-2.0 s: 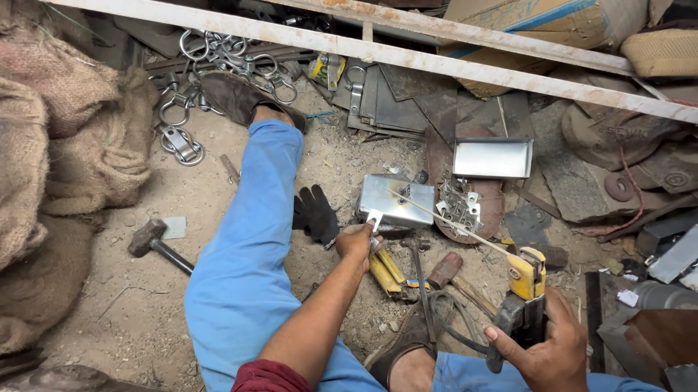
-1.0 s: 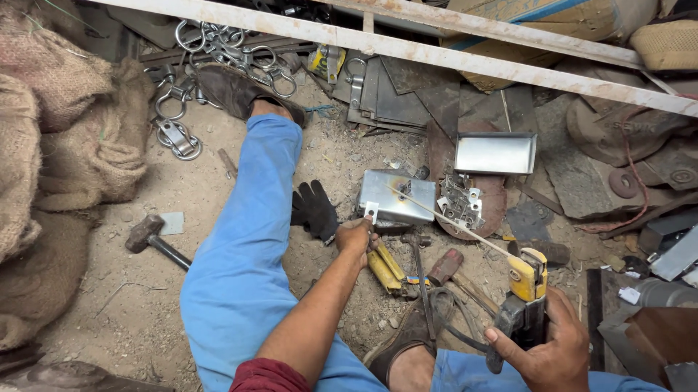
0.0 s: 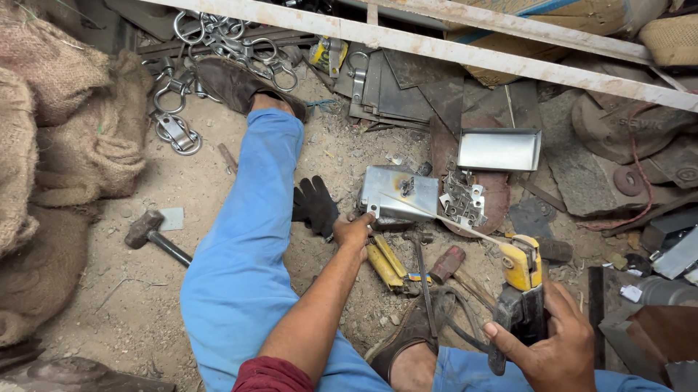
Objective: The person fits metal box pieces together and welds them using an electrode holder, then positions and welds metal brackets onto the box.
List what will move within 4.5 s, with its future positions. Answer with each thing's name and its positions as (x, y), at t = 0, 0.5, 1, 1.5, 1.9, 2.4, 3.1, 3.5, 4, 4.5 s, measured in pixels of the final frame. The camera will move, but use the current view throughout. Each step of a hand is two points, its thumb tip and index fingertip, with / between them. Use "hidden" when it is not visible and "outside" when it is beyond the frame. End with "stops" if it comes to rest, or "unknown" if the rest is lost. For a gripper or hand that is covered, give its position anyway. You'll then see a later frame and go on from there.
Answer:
yellow and black electrode holder with rod: (521, 290) (513, 286) (511, 285) (511, 294) (505, 294) (500, 294) (502, 294) (505, 296) (529, 273) (501, 295)
right hand: (487, 325)/(523, 276) (482, 322)/(515, 278) (482, 318)/(510, 278) (481, 326)/(516, 281) (474, 327)/(510, 278) (475, 327)/(508, 280) (472, 329)/(505, 283) (473, 329)/(508, 282) (498, 309)/(517, 282) (472, 330)/(509, 280)

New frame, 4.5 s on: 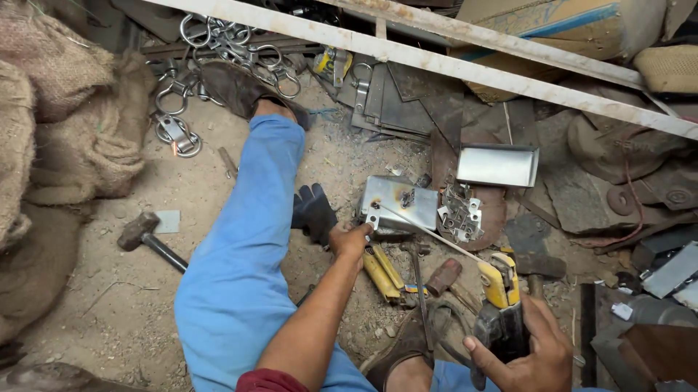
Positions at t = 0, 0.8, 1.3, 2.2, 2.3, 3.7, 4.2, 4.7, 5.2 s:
yellow and black electrode holder with rod: (501, 306) (517, 305) (511, 303) (503, 307) (509, 306) (527, 300) (512, 300) (507, 299) (520, 308)
right hand: (471, 341)/(509, 292) (484, 337)/(521, 297) (478, 336)/(514, 288) (475, 343)/(516, 289) (475, 341)/(525, 287) (490, 331)/(522, 305) (479, 331)/(513, 292) (474, 334)/(509, 289) (486, 339)/(516, 298)

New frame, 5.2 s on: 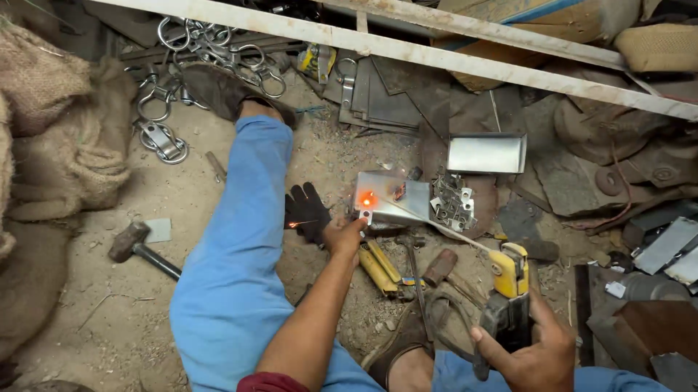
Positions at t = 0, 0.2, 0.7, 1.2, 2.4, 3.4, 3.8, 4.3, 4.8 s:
yellow and black electrode holder with rod: (508, 296) (499, 296) (496, 295) (516, 300) (510, 323) (509, 323) (506, 322) (501, 327) (510, 328)
left hand: (366, 220)/(353, 221) (365, 221)/(353, 221) (359, 224)/(349, 219) (364, 221)/(350, 226) (490, 370)/(487, 355) (489, 387)/(478, 363) (489, 385)/(478, 368) (486, 385)/(473, 361) (491, 387)/(480, 362)
right hand: (477, 329)/(504, 286) (470, 328)/(498, 286) (465, 329)/(494, 284) (478, 325)/(509, 289) (480, 339)/(503, 320) (479, 341)/(498, 316) (479, 342)/(500, 318) (475, 344)/(495, 321) (481, 345)/(500, 317)

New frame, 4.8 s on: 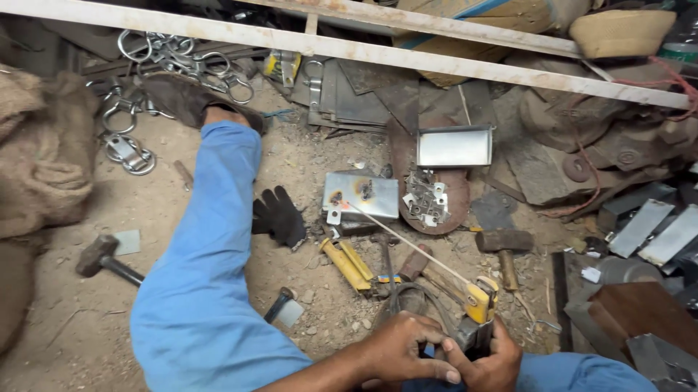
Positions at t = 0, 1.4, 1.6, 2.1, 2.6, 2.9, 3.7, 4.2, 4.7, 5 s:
yellow and black electrode holder with rod: (477, 320) (473, 313) (477, 314) (477, 320) (475, 316) (474, 315) (478, 319) (483, 275) (447, 198) (434, 194)
left hand: (453, 382)/(445, 357) (450, 378)/(436, 356) (450, 380)/(440, 356) (450, 383)/(444, 361) (449, 383)/(436, 359) (448, 381)/(433, 357) (452, 384)/(438, 360) (456, 339)/(464, 314) (402, 302)/(447, 258) (393, 293)/(437, 255)
right hand: (449, 339)/(467, 310) (447, 337)/(469, 317) (449, 337)/(471, 333) (449, 341)/(469, 309) (449, 339)/(470, 304) (448, 338)/(467, 307) (449, 340)/(469, 306) (460, 308)/(476, 264) (432, 245)/(446, 184) (420, 240)/(434, 177)

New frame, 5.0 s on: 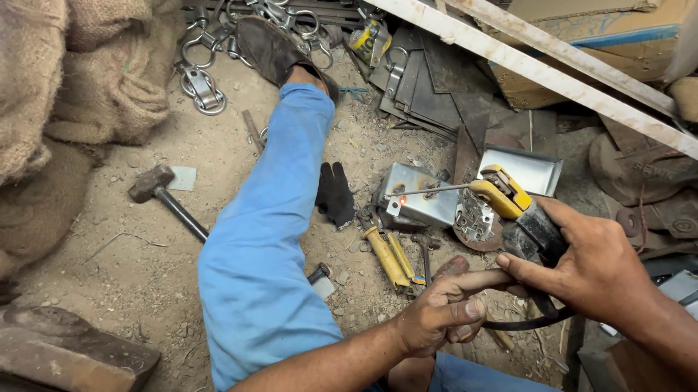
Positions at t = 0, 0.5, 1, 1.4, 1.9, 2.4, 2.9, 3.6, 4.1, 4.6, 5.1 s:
yellow and black electrode holder with rod: (525, 220) (519, 218) (520, 222) (518, 221) (519, 221) (516, 220) (522, 224) (622, 247) outside outside outside
small metal bracket with hole: hidden hidden hidden hidden hidden hidden hidden hidden (431, 332) (469, 290) (480, 282)
left hand: (480, 304)/(516, 280) (480, 300)/(514, 283) (476, 303)/(512, 278) (478, 299)/(511, 283) (477, 299)/(511, 284) (475, 298)/(511, 280) (478, 300)/(509, 279) (471, 324)/(458, 314) (434, 324)/(446, 311) (464, 283)/(461, 267) (470, 280)/(470, 273)
right hand: (499, 261)/(526, 204) (498, 259)/(519, 200) (499, 262)/(521, 201) (497, 264)/(520, 202) (496, 263)/(520, 201) (500, 264)/(514, 203) (501, 265)/(525, 204) (585, 283)/(613, 267) (671, 362)/outside (668, 372)/(681, 376) (655, 377)/outside

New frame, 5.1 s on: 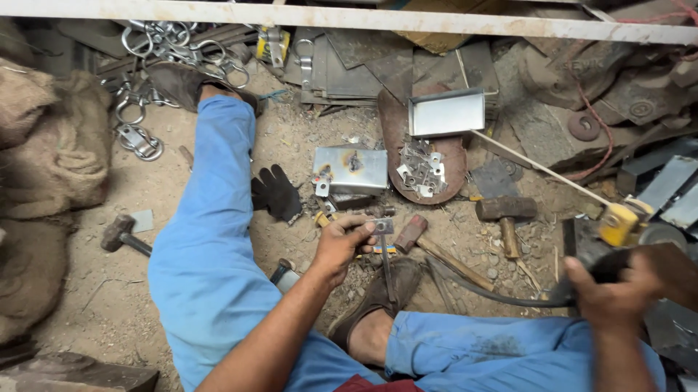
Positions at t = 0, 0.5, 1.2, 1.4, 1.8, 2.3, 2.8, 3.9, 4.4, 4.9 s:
yellow and black electrode holder with rod: (611, 248) (651, 259) (515, 234) (505, 240) (491, 244) (488, 243) (486, 245) (489, 245) (482, 241) (483, 245)
small metal bracket with hole: (383, 226) (369, 158) (380, 146) (379, 148) (379, 148) (378, 144) (374, 142) (373, 144) (375, 145) (380, 146)
left hand: (371, 228)/(373, 222) (360, 152)/(361, 149) (374, 141)/(377, 135) (375, 142)/(379, 137) (377, 141)/(378, 134) (377, 137)/(382, 132) (369, 135)/(378, 135) (367, 138)/(375, 132) (368, 137)/(372, 131) (376, 140)/(371, 133)
right hand: (571, 261)/(604, 268) (602, 254)/(628, 263) (486, 243)/(502, 240) (474, 249)/(498, 241) (460, 251)/(483, 245) (458, 252)/(480, 242) (456, 253)/(480, 247) (459, 252)/(483, 245) (451, 249)/(477, 234) (453, 253)/(477, 245)

